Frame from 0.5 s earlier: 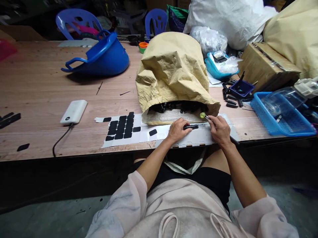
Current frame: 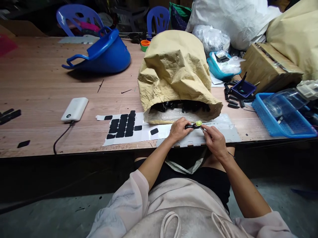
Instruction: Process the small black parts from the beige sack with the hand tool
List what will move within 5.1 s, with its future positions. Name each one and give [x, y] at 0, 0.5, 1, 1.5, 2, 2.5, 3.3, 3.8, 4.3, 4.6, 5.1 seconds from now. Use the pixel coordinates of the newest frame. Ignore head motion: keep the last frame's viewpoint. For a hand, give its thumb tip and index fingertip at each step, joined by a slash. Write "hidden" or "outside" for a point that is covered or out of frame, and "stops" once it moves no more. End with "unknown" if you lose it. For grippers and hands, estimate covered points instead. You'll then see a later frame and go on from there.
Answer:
hand tool with yellow-green tip and dark handle: [204, 129] [206, 121] [209, 121] [209, 121] [210, 121] [209, 121] [208, 126] [199, 128] [208, 121] stops
small black oblong part: [191, 126] [193, 126] [201, 138] hidden hidden hidden hidden hidden hidden hidden hidden
small black oblong part: hidden hidden hidden hidden hidden [190, 123] [190, 127] [190, 127] [191, 128] [199, 143] hidden
left hand: [191, 128]/[192, 126] [192, 129]/[191, 126] [199, 141]/[198, 138] [191, 166]/[194, 163] [190, 111]/[190, 109] [190, 124]/[188, 122] [191, 130]/[191, 127] [191, 130]/[191, 127] [192, 131]/[191, 128] [201, 148]/[199, 144] [191, 162]/[193, 157]
right hand: [204, 130]/[200, 125] [206, 123]/[203, 119] [209, 121]/[208, 120] [209, 121]/[208, 120] [209, 121]/[208, 120] [209, 121]/[208, 120] [208, 127]/[204, 122] [200, 130]/[196, 125] [208, 121]/[207, 120] stops

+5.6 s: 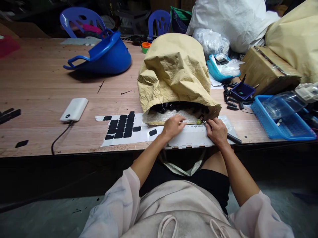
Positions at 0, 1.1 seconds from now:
left hand: [185, 123]/[186, 121] [181, 96]/[177, 95]

